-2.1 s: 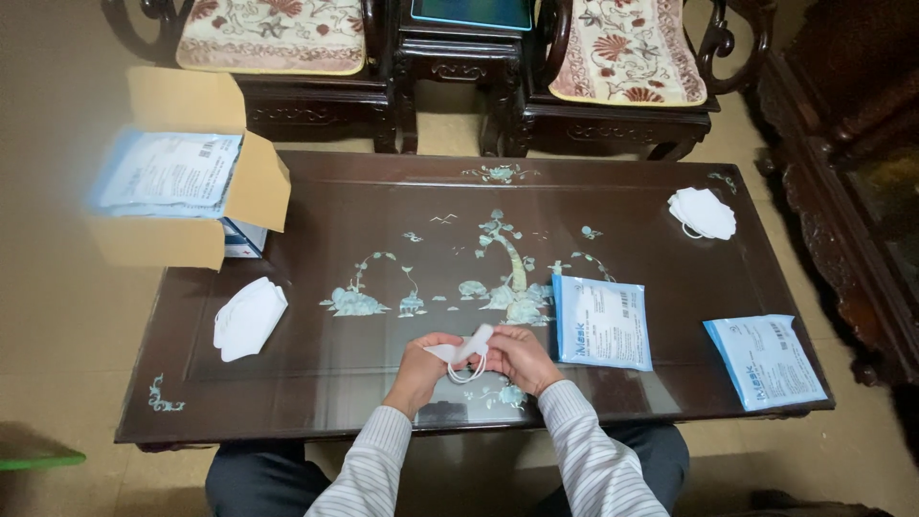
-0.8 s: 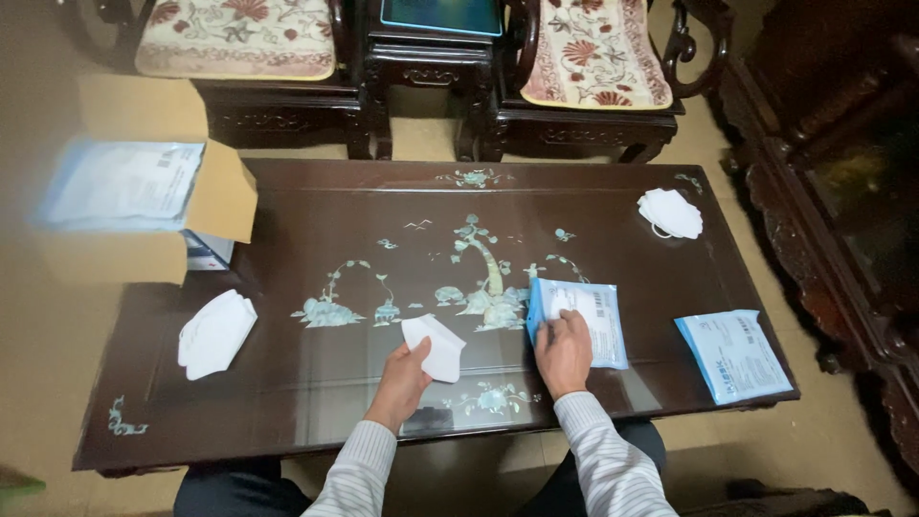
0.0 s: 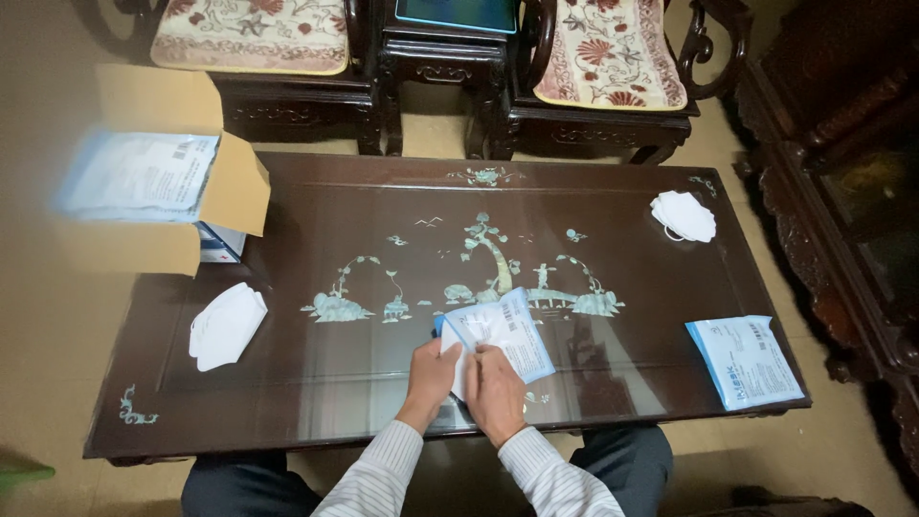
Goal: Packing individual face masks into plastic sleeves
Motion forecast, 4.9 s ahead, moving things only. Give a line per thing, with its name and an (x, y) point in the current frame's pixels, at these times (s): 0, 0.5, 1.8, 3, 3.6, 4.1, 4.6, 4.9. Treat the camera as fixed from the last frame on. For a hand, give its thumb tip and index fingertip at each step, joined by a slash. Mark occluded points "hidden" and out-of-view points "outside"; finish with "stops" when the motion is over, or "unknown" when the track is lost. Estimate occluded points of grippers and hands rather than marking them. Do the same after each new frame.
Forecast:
blue and white plastic sleeve: (497, 342) (494, 343) (494, 343) (589, 327) stops
white folded face mask: (228, 326) (228, 326) (228, 326) (228, 326) (228, 323) (251, 328) (446, 322) (445, 318)
left hand: (458, 346)/(466, 353) (493, 344)/(479, 335) (479, 337)/(470, 333) (277, 329)/(272, 320) (239, 349)/(198, 345) (243, 344)/(241, 336) (441, 330)/(444, 330) (451, 333)/(448, 332)
right hand: (471, 359)/(477, 369) (496, 336)/(507, 309) (485, 346)/(493, 315) (573, 327)/(586, 304) (573, 328)/(587, 303) (581, 327)/(612, 298) (458, 328)/(456, 337) (456, 335)/(454, 338)

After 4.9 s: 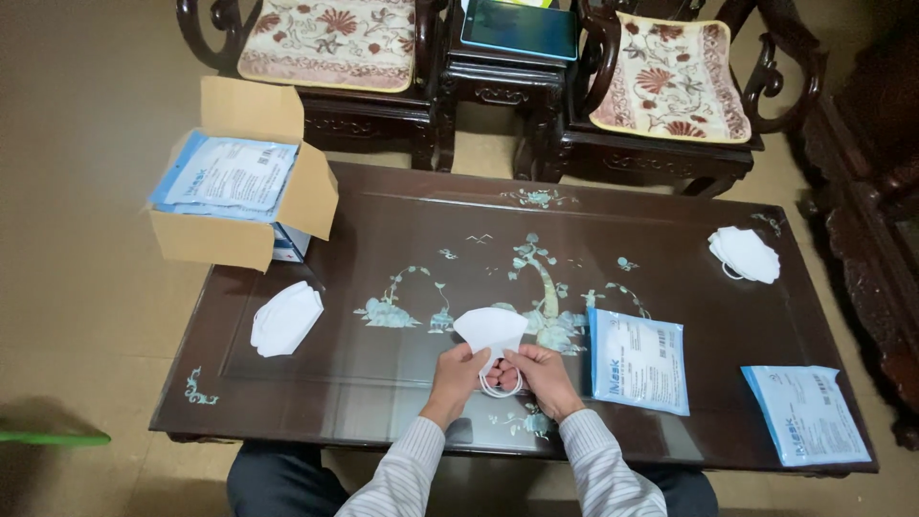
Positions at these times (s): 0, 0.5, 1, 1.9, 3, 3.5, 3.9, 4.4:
blue and white plastic sleeve: (638, 362) (638, 362) (638, 362) (638, 362) (537, 354) stops
white folded face mask: (491, 335) (496, 370) (489, 350) (494, 354) (492, 356) hidden hidden hidden
left hand: (496, 351)/(493, 350) (492, 378)/(490, 358) (491, 345)/(494, 345) (490, 349)/(496, 345) (500, 361)/(493, 372) (504, 333)/(523, 352) (529, 352)/(523, 356) (518, 352)/(514, 355)
right hand: (501, 353)/(499, 356) (523, 335)/(504, 347) (510, 347)/(511, 345) (594, 363)/(620, 354) (511, 374)/(514, 377) (524, 359)/(540, 326) (525, 360)/(539, 327) (522, 361)/(531, 328)

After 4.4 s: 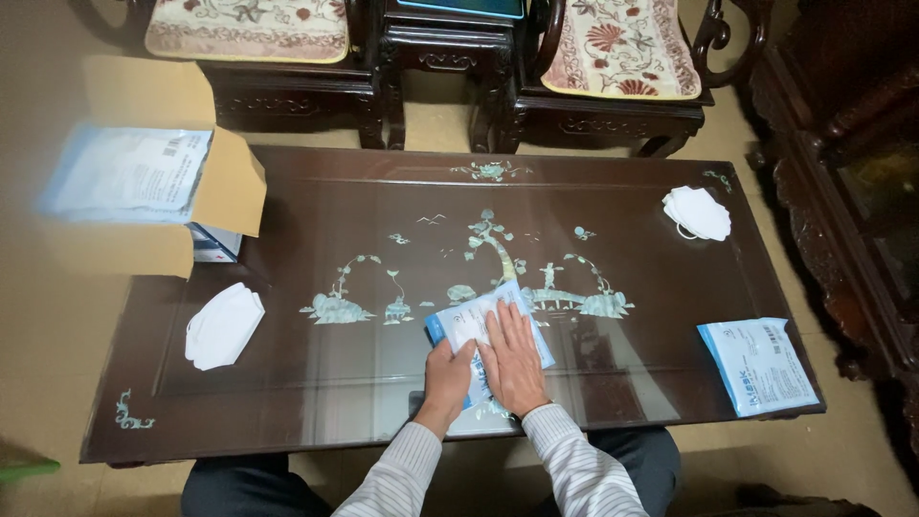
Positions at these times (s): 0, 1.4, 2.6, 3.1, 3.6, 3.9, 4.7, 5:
blue and white plastic sleeve: (490, 340) (575, 328) (579, 332) stops
white folded face mask: (225, 326) (220, 323) (419, 343) (447, 324) (453, 351) (449, 344) stops
left hand: (476, 337)/(474, 339) (222, 350)/(196, 347) (400, 346)/(392, 341) (452, 337)/(446, 337) (441, 353)/(446, 345) (390, 324)/(440, 324) (445, 343)/(452, 338) (446, 343)/(453, 337)
right hand: (481, 346)/(488, 311) (555, 330)/(576, 299) (486, 328)/(487, 307) (451, 339)/(452, 342) (476, 336)/(461, 333) (464, 339)/(466, 327) (536, 347)/(570, 321) (543, 347)/(559, 332)

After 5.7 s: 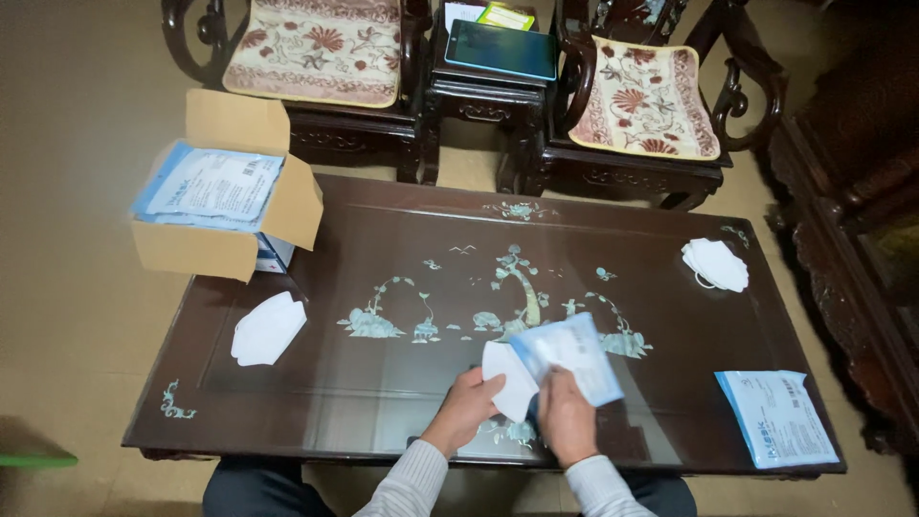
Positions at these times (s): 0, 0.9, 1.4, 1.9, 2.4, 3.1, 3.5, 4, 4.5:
blue and white plastic sleeve: (566, 365) (514, 371) (515, 367) (515, 369) (514, 369) (589, 366) stops
left hand: (505, 377)/(514, 378) (480, 352)/(494, 352) (505, 358)/(509, 351) (495, 368)/(481, 384) (494, 364)/(501, 358) (293, 335)/(275, 313) (266, 346)/(252, 330) (266, 344)/(238, 323) (268, 344)/(238, 320)
right hand: (545, 386)/(549, 374) (507, 371)/(516, 339) (510, 371)/(516, 338) (510, 372)/(516, 338) (504, 374)/(508, 341) (568, 364)/(587, 339) stops

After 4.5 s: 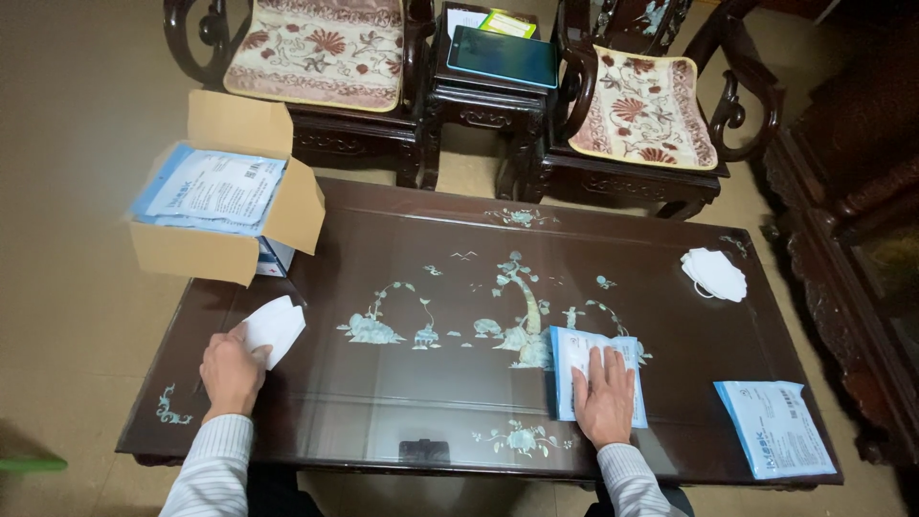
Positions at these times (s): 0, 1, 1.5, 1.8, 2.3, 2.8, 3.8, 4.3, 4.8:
blue and white plastic sleeve: (599, 376) (599, 376) (599, 376) (599, 376) (599, 376) (599, 376) (583, 373) (540, 379) (516, 382)
white folded face mask: (273, 329) (304, 331) (473, 371) (481, 358) (480, 386) (475, 372) (496, 387) (496, 383) (470, 371)
left hand: (268, 348)/(238, 323) (284, 338)/(271, 340) (457, 358)/(456, 357) (472, 371)/(475, 372) (469, 397)/(473, 382) (470, 366)/(476, 368) (487, 378)/(494, 377) (496, 384)/(496, 394) (475, 380)/(484, 389)
right hand: (577, 374)/(595, 349) (579, 371)/(615, 347) (489, 370)/(511, 392) (487, 375)/(485, 382) (518, 359)/(494, 367) (503, 371)/(508, 365) (552, 383)/(553, 380) (514, 397)/(516, 395) (483, 405)/(489, 402)

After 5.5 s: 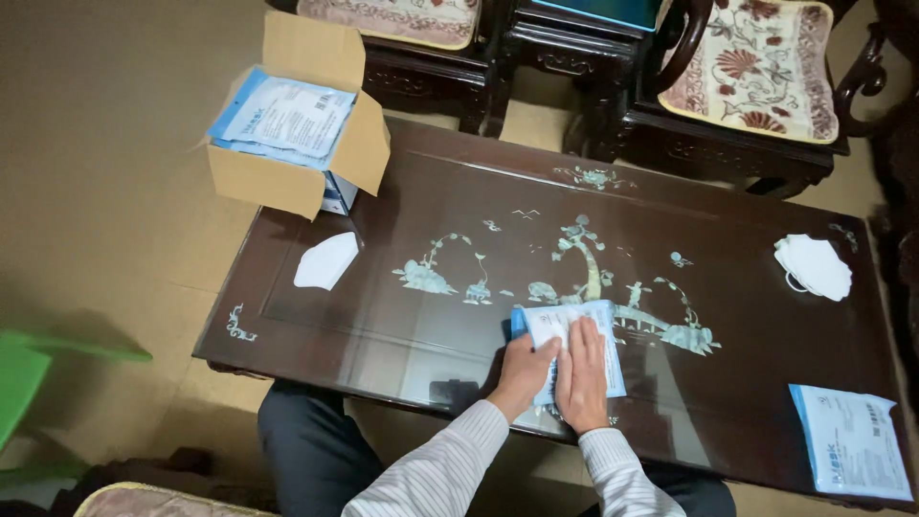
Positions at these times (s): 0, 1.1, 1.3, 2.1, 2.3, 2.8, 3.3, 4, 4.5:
blue and white plastic sleeve: (569, 352) (615, 356) (654, 362) stops
white folded face mask: (326, 261) (329, 256) (328, 259) (350, 264) (363, 272) (430, 288) (535, 319) (528, 342) (527, 339)
left hand: (556, 340)/(559, 340) (340, 267)/(307, 257) (340, 279)/(299, 267) (340, 281)/(314, 261) (356, 287)/(344, 285) (412, 302)/(416, 297) (516, 322)/(522, 316) (515, 345)/(519, 341) (521, 333)/(526, 332)
right hand: (565, 354)/(574, 321) (585, 357)/(611, 324) (625, 355)/(654, 329) (628, 360)/(658, 332) (628, 359)/(658, 332) (629, 353)/(666, 327) (540, 344)/(533, 342) (570, 327)/(543, 336) (553, 340)/(558, 336)

